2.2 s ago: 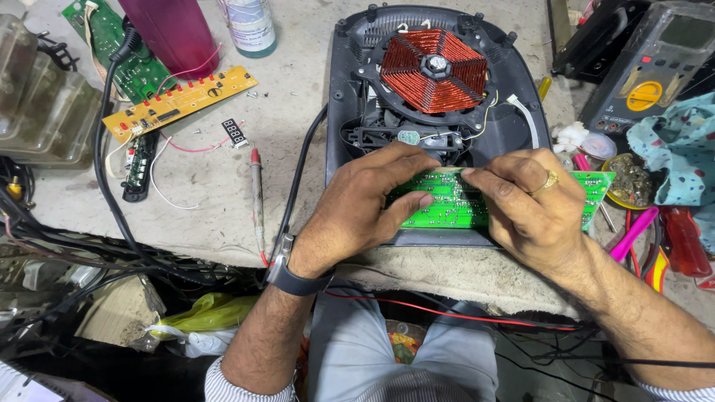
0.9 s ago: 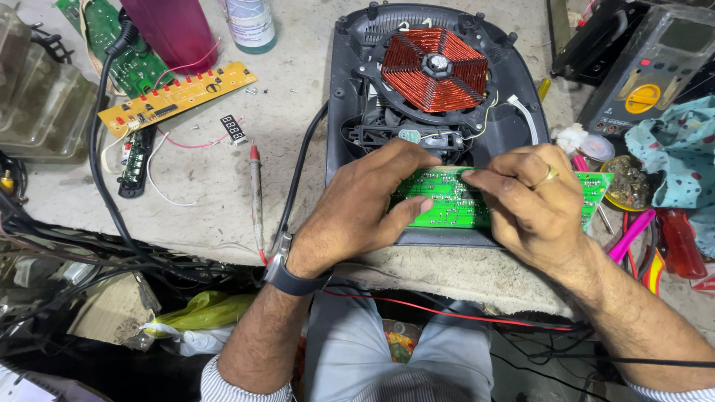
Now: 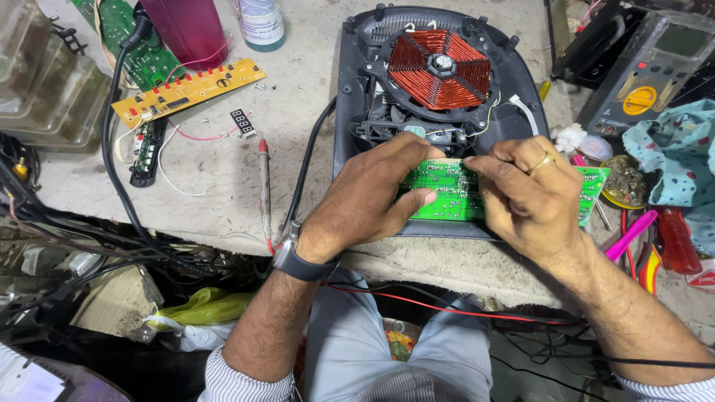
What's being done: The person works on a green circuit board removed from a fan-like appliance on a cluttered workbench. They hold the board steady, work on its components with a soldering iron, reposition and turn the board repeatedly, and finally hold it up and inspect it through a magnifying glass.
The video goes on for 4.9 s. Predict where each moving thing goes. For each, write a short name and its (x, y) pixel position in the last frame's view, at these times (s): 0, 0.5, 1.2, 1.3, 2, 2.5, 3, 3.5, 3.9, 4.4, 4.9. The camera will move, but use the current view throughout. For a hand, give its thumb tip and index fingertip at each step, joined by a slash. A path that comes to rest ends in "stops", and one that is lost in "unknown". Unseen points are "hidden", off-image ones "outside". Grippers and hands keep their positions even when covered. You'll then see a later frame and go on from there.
left hand: (433, 199)/(437, 157) (422, 158)/(449, 153) (419, 153)/(446, 153) (421, 153)/(448, 155) (423, 156)/(450, 157) (429, 157)/(454, 157) (425, 159)/(455, 162) (420, 160)/(454, 159) (419, 162)/(453, 158) (428, 157)/(454, 157) (420, 159)/(453, 158)
right hand: (488, 176)/(476, 161) (490, 162)/(493, 149) (456, 198)/(443, 190) (457, 201)/(438, 189) (442, 209)/(427, 197) (433, 211)/(415, 197) stops

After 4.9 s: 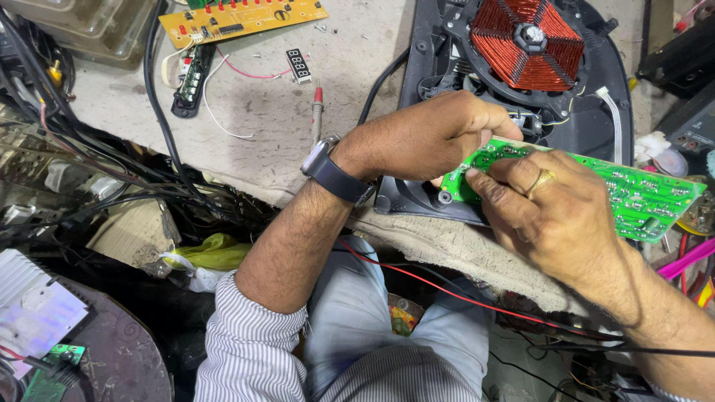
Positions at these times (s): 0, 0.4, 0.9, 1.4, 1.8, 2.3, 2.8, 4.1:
long green circuit board: (567, 188) (571, 187) (569, 187) (568, 189) (542, 184) (575, 174) (586, 42) (500, 74)
left hand: (482, 141)/(518, 146) (480, 140)/(517, 146) (487, 138)/(515, 144) (484, 139)/(509, 140) (497, 141)/(508, 149) (534, 186)/(563, 121) (557, 90)/(543, 62) (563, 124)/(570, 94)
right hand: (483, 202)/(467, 181) (486, 203)/(469, 179) (484, 205)/(470, 181) (485, 204)/(470, 181) (576, 180)/(575, 159) unknown

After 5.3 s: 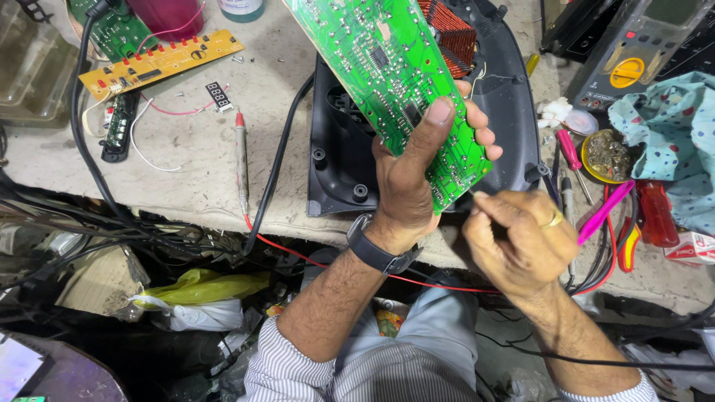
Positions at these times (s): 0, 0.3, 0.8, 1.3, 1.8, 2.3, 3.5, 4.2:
long green circuit board: (391, 80) (387, 78) (376, 80) (384, 81) (381, 82) (377, 83) (374, 76) hidden
small thin metal blade: (470, 193) (455, 204) (470, 202) (452, 206) (452, 205) (455, 201) (469, 185) (465, 188)
right hand: (477, 203)/(484, 200) (467, 207)/(474, 204) (478, 208)/(487, 207) (462, 211)/(469, 206) (462, 212)/(467, 207) (462, 212)/(469, 206) (471, 198)/(477, 193) (469, 199)/(474, 191)

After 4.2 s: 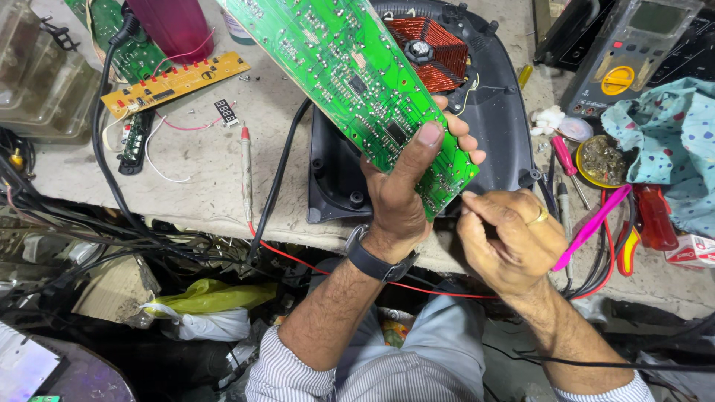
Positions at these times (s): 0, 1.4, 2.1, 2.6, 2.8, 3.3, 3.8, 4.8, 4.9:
long green circuit board: hidden (354, 89) (357, 89) (359, 89) (356, 89) (361, 90) (364, 89) (382, 77) (383, 78)
right hand: (465, 205)/(469, 197) (470, 202)/(475, 192) (472, 201)/(477, 191) (473, 200)/(478, 190) (472, 204)/(475, 194) (471, 202)/(475, 194) (471, 203)/(476, 197) (478, 186)/(484, 175) (474, 185)/(480, 180)

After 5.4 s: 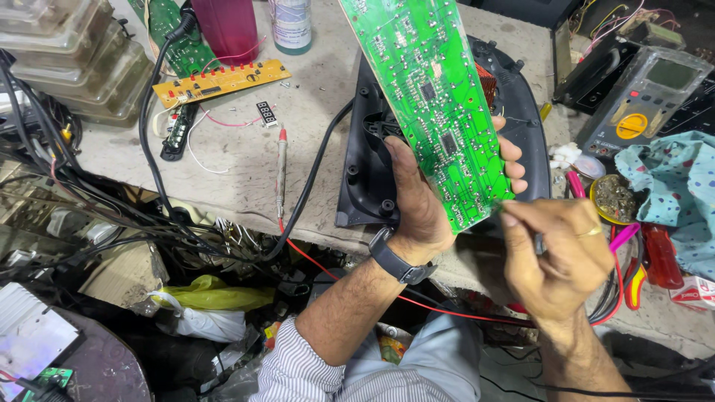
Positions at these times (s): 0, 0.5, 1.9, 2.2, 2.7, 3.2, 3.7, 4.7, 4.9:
long green circuit board: (431, 98) (465, 97) (413, 106) (416, 105) (421, 108) (419, 111) (415, 112) (408, 109) (414, 110)
small thin metal blade: (498, 203) (532, 191) hidden hidden hidden hidden hidden hidden hidden
left hand: (380, 144)/(491, 134) (403, 125)/(511, 139) (377, 149)/(474, 142) (379, 148)/(475, 142) (383, 154)/(476, 141) (383, 159)/(476, 147) (383, 164)/(475, 145) (376, 166)/(469, 150) (379, 168)/(470, 147)
right hand: (511, 211)/(519, 203) (540, 199)/(551, 196) (468, 222)/(466, 201) (474, 224)/(465, 199) (469, 216)/(466, 195) (465, 217)/(464, 196) (462, 210)/(462, 191) (462, 203)/(461, 182) (465, 198)/(465, 176)

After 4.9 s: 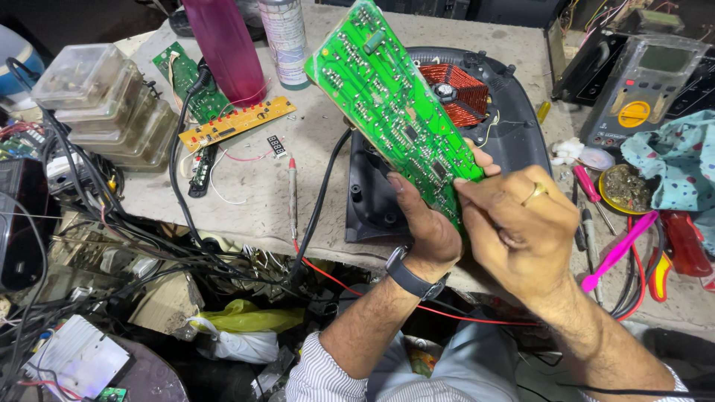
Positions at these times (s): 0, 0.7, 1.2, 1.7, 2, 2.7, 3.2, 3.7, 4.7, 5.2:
long green circuit board: (408, 127) (406, 125) (402, 126) (400, 126) (403, 126) (405, 127) (407, 127) (408, 121) (464, 158) (460, 139)
left hand: (380, 184)/(467, 155) (378, 179)/(466, 151) (378, 178)/(467, 151) (374, 178)/(463, 151) (373, 178)/(465, 155) (375, 179)/(465, 159) (374, 180)/(464, 158) (379, 168)/(475, 152) (421, 181)/(511, 189) (430, 164)/(500, 150)
right hand: (463, 203)/(459, 183) (462, 211)/(455, 190) (458, 214)/(452, 191) (461, 209)/(455, 189) (462, 210)/(458, 191) (459, 215)/(454, 192) (463, 213)/(457, 189) (584, 169)/(592, 158) (616, 188)/(613, 188) (573, 205)/(583, 201)

